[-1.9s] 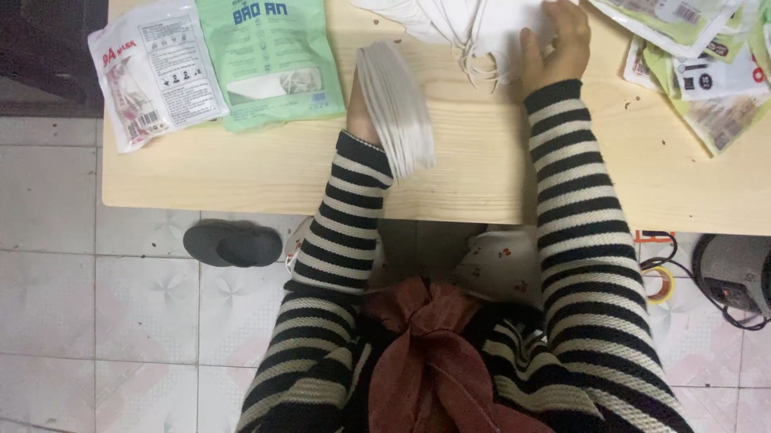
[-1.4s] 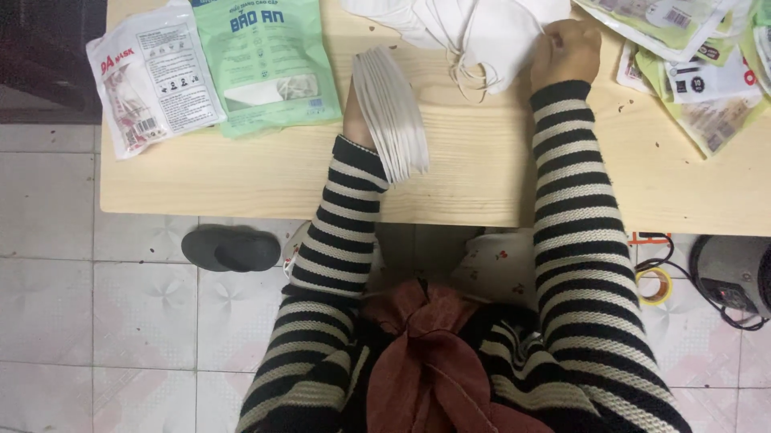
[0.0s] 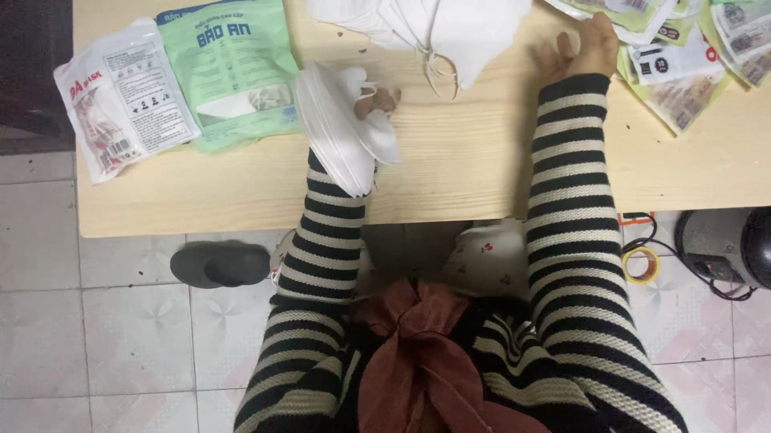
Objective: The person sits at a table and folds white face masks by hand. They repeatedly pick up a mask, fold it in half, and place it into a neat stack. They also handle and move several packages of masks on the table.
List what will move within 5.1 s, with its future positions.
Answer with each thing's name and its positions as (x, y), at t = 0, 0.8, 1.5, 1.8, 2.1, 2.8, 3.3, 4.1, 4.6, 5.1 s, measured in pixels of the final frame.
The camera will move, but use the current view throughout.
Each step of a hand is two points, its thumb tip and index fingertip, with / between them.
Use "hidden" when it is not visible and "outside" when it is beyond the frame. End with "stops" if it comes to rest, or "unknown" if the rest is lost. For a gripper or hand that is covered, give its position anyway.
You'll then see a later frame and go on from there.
stack of white face masks: (340, 127) (324, 130) (321, 135) (313, 132) (290, 125) (435, 126) (554, 103) (582, 87) (447, 121) (450, 121)
yellow-green mask pouch: (626, 14) (635, 14) (624, 2) (616, 2) (460, 51) (416, 67) (422, 68) (396, 90) (390, 112) (394, 104)
left hand: (333, 67)/(386, 77) (315, 87)/(371, 92) (288, 115)/(345, 115) (277, 123)/(334, 120) (286, 76)/(326, 87) (464, 135)/(433, 83) (466, 76)/(451, 45) (414, 129)/(420, 94) (414, 127)/(416, 122) (414, 127)/(422, 85)
right hand: (585, 22)/(596, 13) (593, 10)/(598, 0) outside outside (411, 116)/(401, 95) (433, 159)/(437, 140) (540, 126)/(563, 103) (567, 108)/(583, 95) (455, 142)/(444, 137) (447, 144)/(445, 141)

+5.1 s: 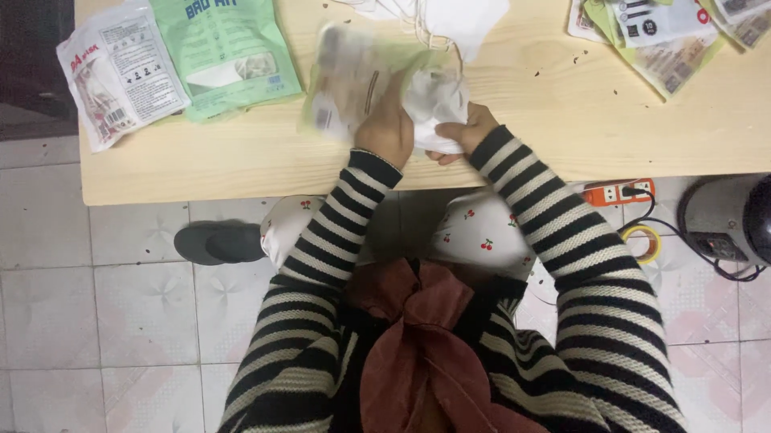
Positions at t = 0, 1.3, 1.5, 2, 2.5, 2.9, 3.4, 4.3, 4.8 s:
yellow-green mask pouch: (367, 84) (228, 42) (190, 10) (129, 62) stops
bundle of white face masks: hidden hidden hidden (505, 16) (469, 30) (410, 79) (397, 86) (370, 71) (387, 84)
white face mask: hidden hidden hidden hidden hidden hidden (469, 5) (452, 17) (407, 74)
left hand: (398, 111)/(404, 68) (232, 118)/(228, 75) (229, 35)/outside (362, 93)/(351, 37) (407, 92)/(412, 76) (377, 61)/(375, 42) (364, 65)/(380, 52) (341, 58)/(354, 42) (356, 54)/(371, 42)
right hand: (433, 128)/(432, 127) (461, 96)/(454, 84) (466, 84)/(463, 75) (512, 30)/(531, 2) (496, 28)/(494, 32) (428, 48)/(435, 46) (470, 22)/outside outside (424, 45)/(427, 39)

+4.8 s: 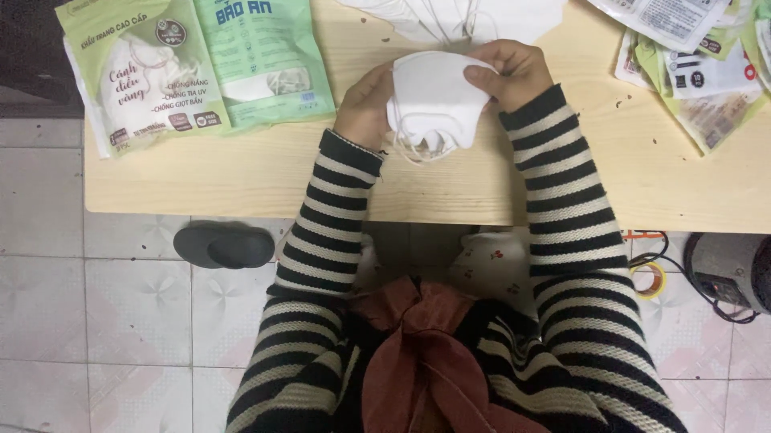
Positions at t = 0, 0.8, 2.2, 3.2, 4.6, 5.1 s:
bundle of white face masks: (422, 106) (424, 108) (426, 97) (404, 111) (414, 111) (406, 109)
white face mask: (443, 96) (427, 102) hidden hidden hidden hidden
white face mask: hidden hidden hidden hidden (493, 63) (485, 79)
left hand: (393, 72)/(409, 59) (391, 75)/(403, 75) (392, 81)/(398, 64) (384, 83)/(398, 70) (389, 89)/(402, 74) (384, 85)/(398, 73)
right hand: (465, 68)/(468, 61) (450, 77)/(446, 58) unknown

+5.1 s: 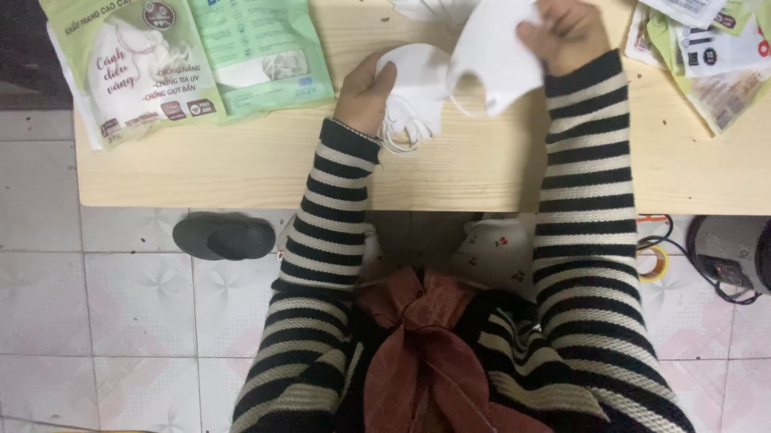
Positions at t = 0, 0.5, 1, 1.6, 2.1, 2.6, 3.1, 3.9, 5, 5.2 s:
bundle of white face masks: (414, 89) (427, 105) (428, 96) (413, 88) (405, 88) (425, 90) (423, 88) (423, 91) (421, 86) (419, 96)
white face mask: (496, 55) (441, 102) hidden hidden hidden hidden hidden hidden hidden hidden
white face mask: hidden hidden (492, 8) (492, 16) (458, 71) (432, 87) hidden hidden hidden hidden
white face mask: hidden hidden hidden hidden hidden hidden outside (446, 87) hidden hidden
white face mask: hidden hidden hidden hidden hidden hidden hidden hidden (500, 9) (460, 60)
left hand: (391, 63)/(405, 51) (405, 69)/(419, 54) (397, 64)/(411, 50) (382, 60)/(394, 46) (380, 56)/(394, 43) (390, 59)/(403, 45) (389, 56)/(403, 45) (395, 56)/(409, 43) (399, 81)/(409, 53) (407, 59)/(414, 48)
right hand: (516, 23)/(526, 28) (441, 75)/(453, 77) (498, 13)/outside outside (481, 38)/(481, 31) (473, 22)/(475, 13) outside/(560, 0) (460, 68)/(458, 65) outside (490, 37)/(499, 37)

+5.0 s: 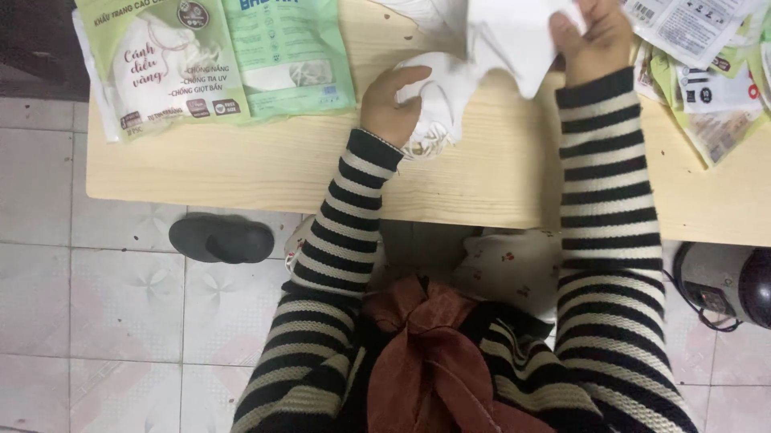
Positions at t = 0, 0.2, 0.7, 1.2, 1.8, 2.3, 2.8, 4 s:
bundle of white face masks: (436, 103) (435, 113) (448, 107) (446, 109) (433, 112) (435, 118) (441, 122) (447, 117)
white face mask: (516, 38) (476, 82) (458, 103) hidden hidden hidden hidden hidden
white face mask: hidden hidden hidden hidden (507, 65) (517, 61) (461, 118) hidden
white face mask: hidden hidden hidden hidden (499, 63) (513, 58) (513, 58) (508, 67)
left hand: (415, 97)/(427, 72) (428, 77)/(433, 68) (420, 81)/(428, 79) (422, 82)/(428, 88) (411, 83)/(416, 93) (412, 88)/(419, 95) (417, 83)/(429, 85) (414, 89)/(422, 72)
right hand: (550, 13)/(556, 11) (505, 63)/(513, 64) unknown

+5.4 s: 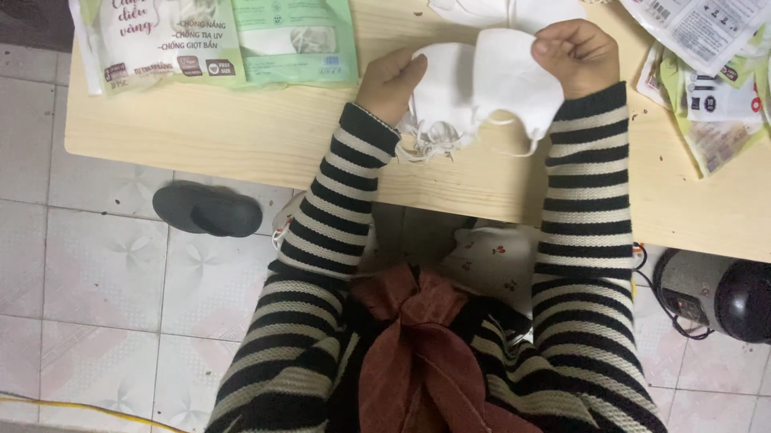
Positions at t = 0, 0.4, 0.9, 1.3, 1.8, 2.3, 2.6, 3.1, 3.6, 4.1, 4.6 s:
bundle of white face masks: (441, 94) (447, 99) (449, 88) (451, 87) (446, 87) (443, 89) (441, 92) (453, 88) (339, 26) stops
white face mask: (516, 82) (468, 93) hidden hidden hidden hidden hidden hidden hidden hidden hidden
white face mask: (548, 12) (548, 12) (554, 12) (554, 13) (578, 44) (557, 33) (485, 72) (459, 78) hidden hidden hidden
left hand: (422, 57)/(436, 47) (432, 62)/(449, 55) (416, 50)/(431, 35) (417, 49)/(432, 36) (416, 51)/(429, 36) (415, 50)/(427, 34) (418, 47)/(430, 29) (431, 56)/(442, 39) (310, 9)/outside (305, 10)/outside (296, 10)/outside
right hand: (527, 45)/(534, 39) (478, 55)/(487, 56) (510, 61)/(520, 26) (548, 47)/(534, 53) (628, 9)/outside outside (510, 46)/(512, 52) (481, 56)/(478, 58) (488, 51)/(485, 19) unknown

